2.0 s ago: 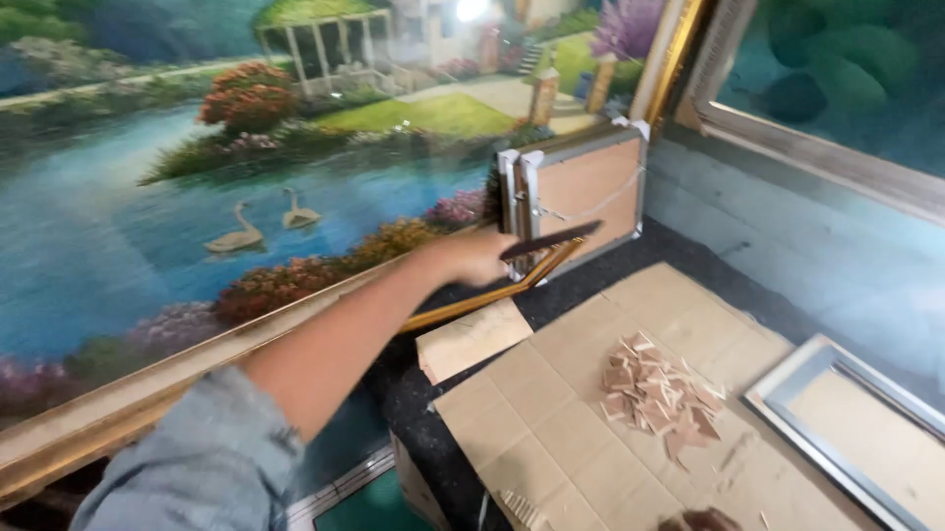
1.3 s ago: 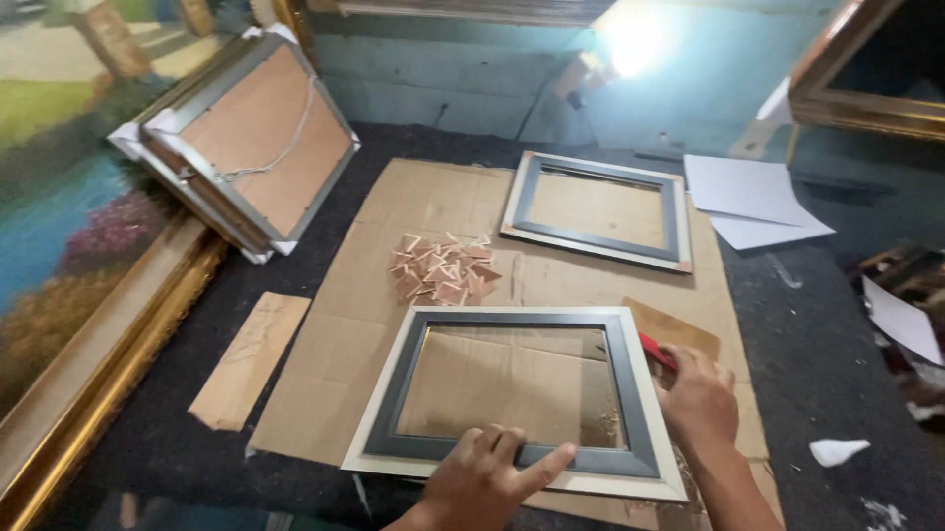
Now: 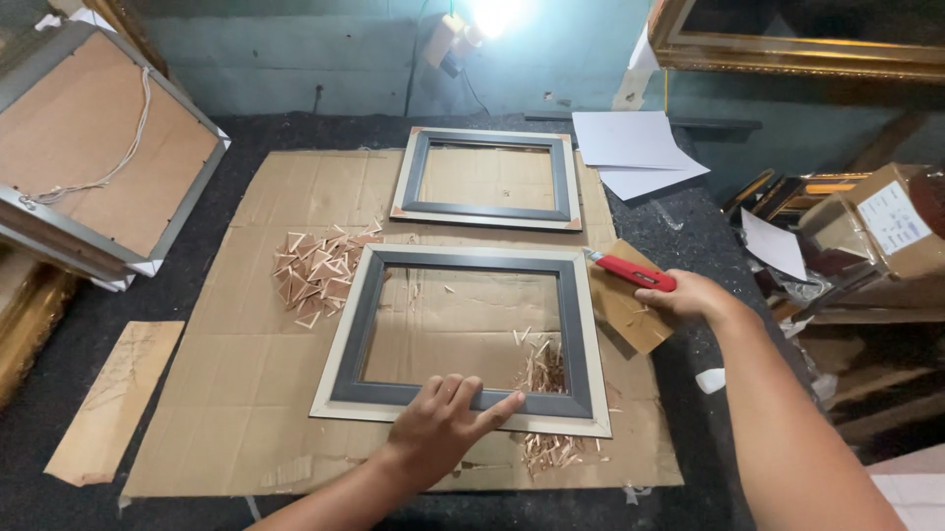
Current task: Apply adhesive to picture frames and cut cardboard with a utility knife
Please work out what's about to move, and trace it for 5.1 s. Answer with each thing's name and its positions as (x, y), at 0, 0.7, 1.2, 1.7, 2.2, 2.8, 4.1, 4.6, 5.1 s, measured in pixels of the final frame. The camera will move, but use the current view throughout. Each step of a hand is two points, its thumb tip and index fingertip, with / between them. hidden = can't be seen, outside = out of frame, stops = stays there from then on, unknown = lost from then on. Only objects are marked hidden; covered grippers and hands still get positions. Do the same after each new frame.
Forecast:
gray and cream picture frame: (464, 336) (497, 337) stops
red utility knife: (632, 271) (506, 263) (259, 344) (192, 371) stops
brown rectangular sheet: (635, 299) (492, 293) (256, 371) (222, 380) stops
small white glue bottle: (712, 381) (712, 381) (712, 381) (712, 381) (712, 381) (712, 381) (689, 359) (417, 415) (376, 417)
white pointed glue cap: (729, 368) (729, 368) (729, 368) (729, 368) (729, 368) (729, 368) (712, 343) hidden hidden
small brown triangular corner piece: hidden hidden hidden hidden hidden (368, 397) (426, 376) hidden hidden
left hand: (459, 412)/(521, 396) (516, 425)/(509, 367) (210, 431)/(217, 449) (92, 441)/(107, 445) (210, 401)/(217, 406) (300, 396)/(305, 403) (422, 370)/(422, 364) (396, 386)/(400, 389) (355, 383)/(343, 411)
right hand: (636, 294)/(649, 293) (498, 290)/(513, 280) (249, 368)/(283, 370) (285, 325)/(289, 313) (296, 323)/(299, 319) (375, 403)/(377, 398) (678, 349)/(693, 381) (393, 413)/(395, 419) (361, 414)/(374, 400)

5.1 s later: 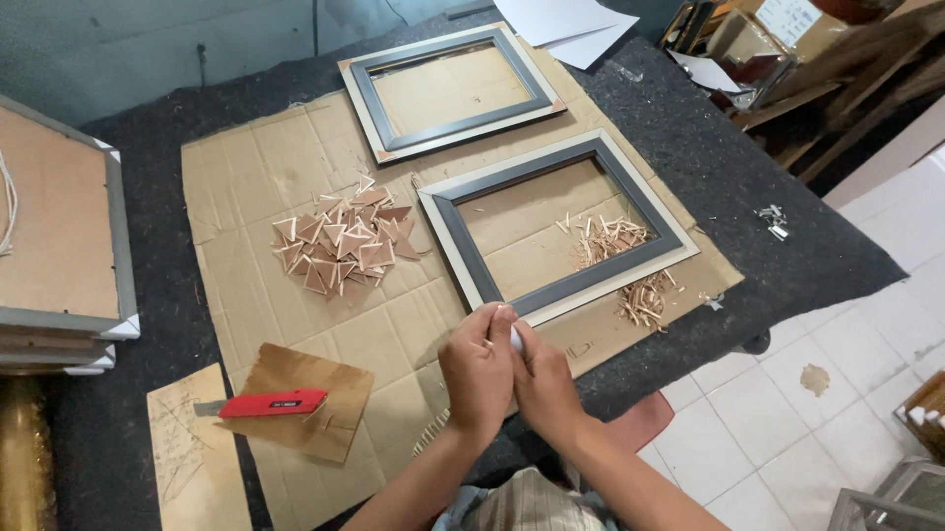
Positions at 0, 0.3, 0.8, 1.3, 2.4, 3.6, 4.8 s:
small brown triangular corner piece: hidden hidden hidden (442, 324) (446, 326) (445, 325) (488, 331)
left hand: (504, 310)/(503, 341) (498, 310)/(509, 327) (453, 310)/(417, 289) (445, 333)/(446, 321) (448, 329)/(448, 322) (447, 328)/(448, 322) (481, 321)/(488, 316)
right hand: (505, 341)/(495, 330) (502, 341)/(496, 352) (515, 346)/(527, 340) (513, 352)/(527, 352) (509, 353)/(527, 356) (499, 344)/(516, 352) (498, 333)/(498, 325)

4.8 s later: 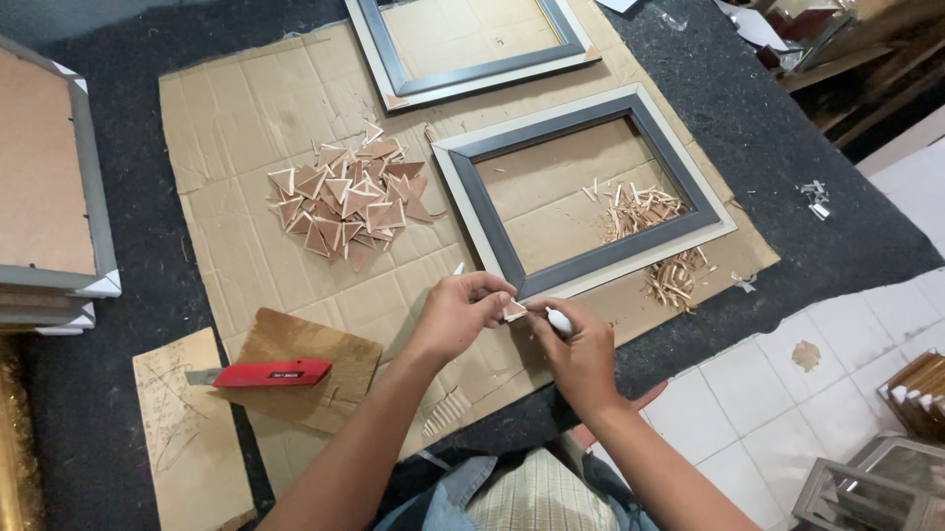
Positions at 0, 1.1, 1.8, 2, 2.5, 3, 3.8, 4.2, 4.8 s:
left hand: (505, 299)/(512, 293) (510, 312)/(500, 292) (511, 316)/(502, 298) (511, 318)/(502, 300) (507, 317)/(500, 302) (503, 336)/(511, 313) (497, 345)/(504, 308) (503, 358)/(514, 334) (501, 340)/(485, 347)
right hand: (524, 313)/(524, 304) (544, 321)/(528, 304) (536, 325)/(524, 308) stops

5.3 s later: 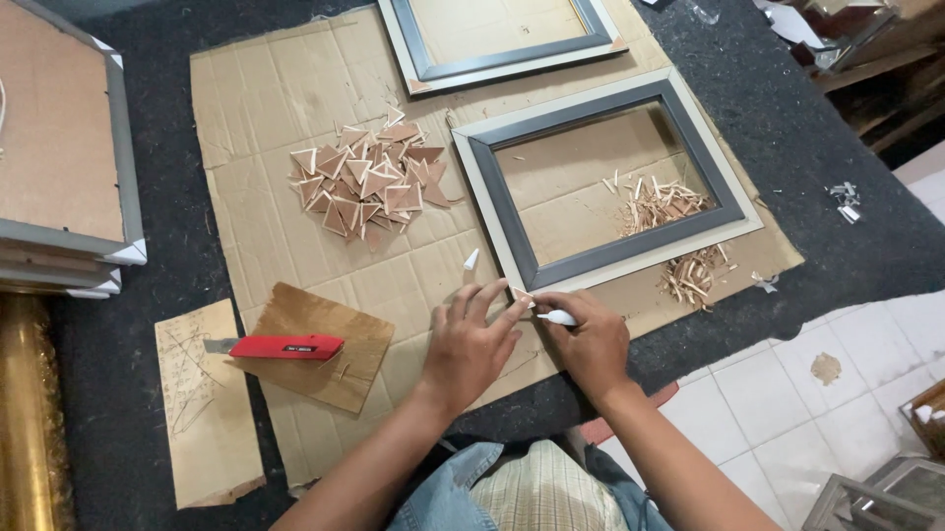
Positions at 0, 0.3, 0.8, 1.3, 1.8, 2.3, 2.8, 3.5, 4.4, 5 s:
gray and cream picture frame: (602, 184) (602, 184) (608, 183) (621, 182) (623, 180) (628, 156) (651, 163) (662, 135) (651, 132) (651, 132)
small white glue bottle: (560, 317) (583, 307) (625, 292) (745, 218) (801, 112) (821, 135) (787, 240) (760, 228) (656, 281) (648, 278)
small brown triangular corner piece: (523, 298) (528, 296) (521, 292) (520, 293) (489, 286) (445, 166) (512, 91) (525, 60) (515, 60) (515, 60)
left hand: (515, 333)/(526, 298) (512, 325)/(516, 291) (542, 286)/(515, 292) (561, 276)/(556, 303) (545, 266)/(503, 257) (501, 157)/(464, 156) (553, 110)/(515, 107) (489, 217)/(506, 233) (601, 279)/(599, 244) (596, 275)/(605, 250)
right hand: (544, 318)/(534, 299) (555, 300)/(555, 289) (597, 282)/(594, 285) (707, 210)/(715, 225) (766, 109)/(763, 112) (775, 137)/(781, 148) (750, 234)/(753, 242) (725, 226)/(734, 238) (640, 282)/(639, 285) (631, 278)/(636, 288)

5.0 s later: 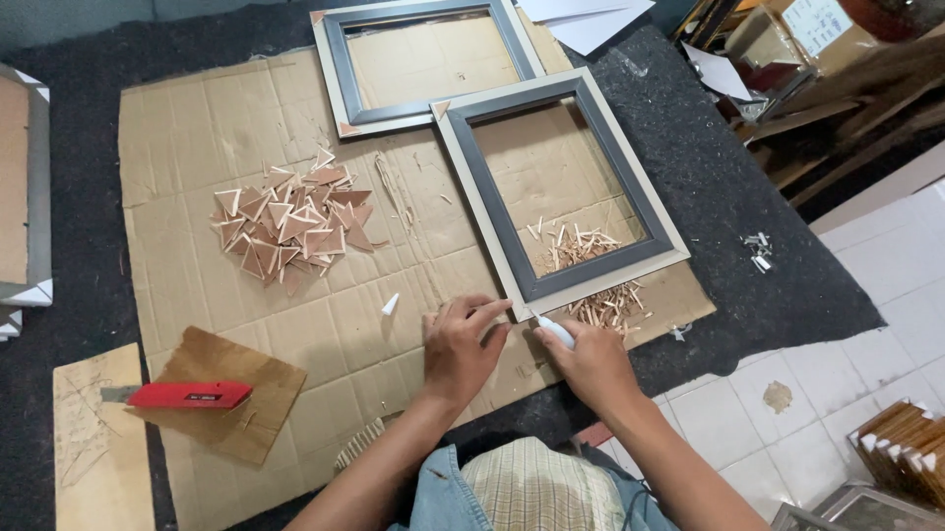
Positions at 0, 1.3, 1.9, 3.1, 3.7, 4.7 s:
small white glue bottle: (555, 330) (549, 334) (540, 326) (554, 301) (550, 300) (577, 328)
left hand: (504, 327)/(512, 303) (501, 320)/(496, 316) (496, 314)/(493, 314) (324, 280)/(320, 278) (292, 261)/(282, 252) (513, 320)/(511, 322)
right hand: (536, 332)/(547, 339) (528, 333)/(548, 351) (523, 326)/(545, 341) (539, 303)/(536, 310) (535, 303)/(535, 306) (561, 331)/(562, 321)

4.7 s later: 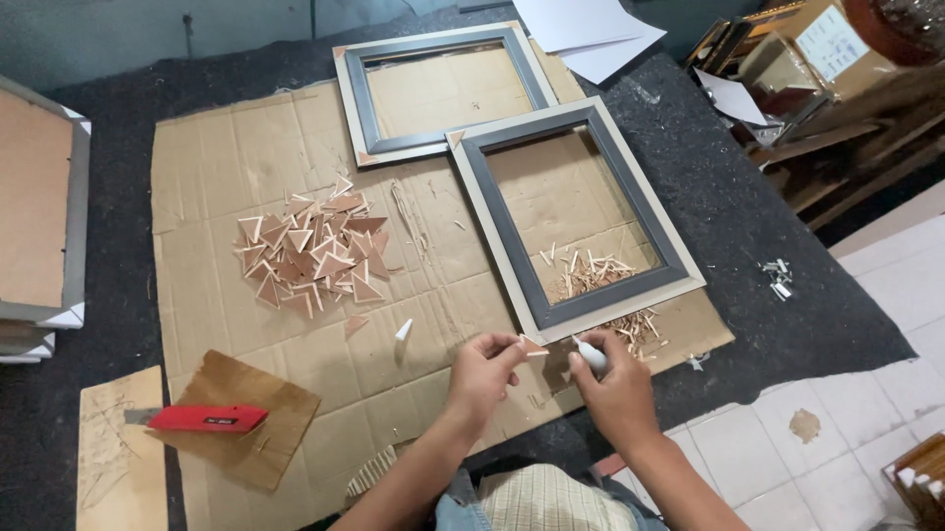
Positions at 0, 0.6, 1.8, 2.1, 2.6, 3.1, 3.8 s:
small white glue bottle: (591, 354) (558, 353) (554, 350) (563, 353) (570, 356) (556, 350) (551, 348)
small brown triangular corner piece: (533, 348) (502, 337) stops
left hand: (526, 346)/(524, 347) (494, 340)/(494, 338) stops
right hand: (575, 357)/(576, 346) (540, 369)/(548, 363) (538, 354)/(545, 347) (546, 357)/(555, 354) (550, 356)/(563, 360) (539, 354)/(552, 358) (537, 351)/(550, 353)

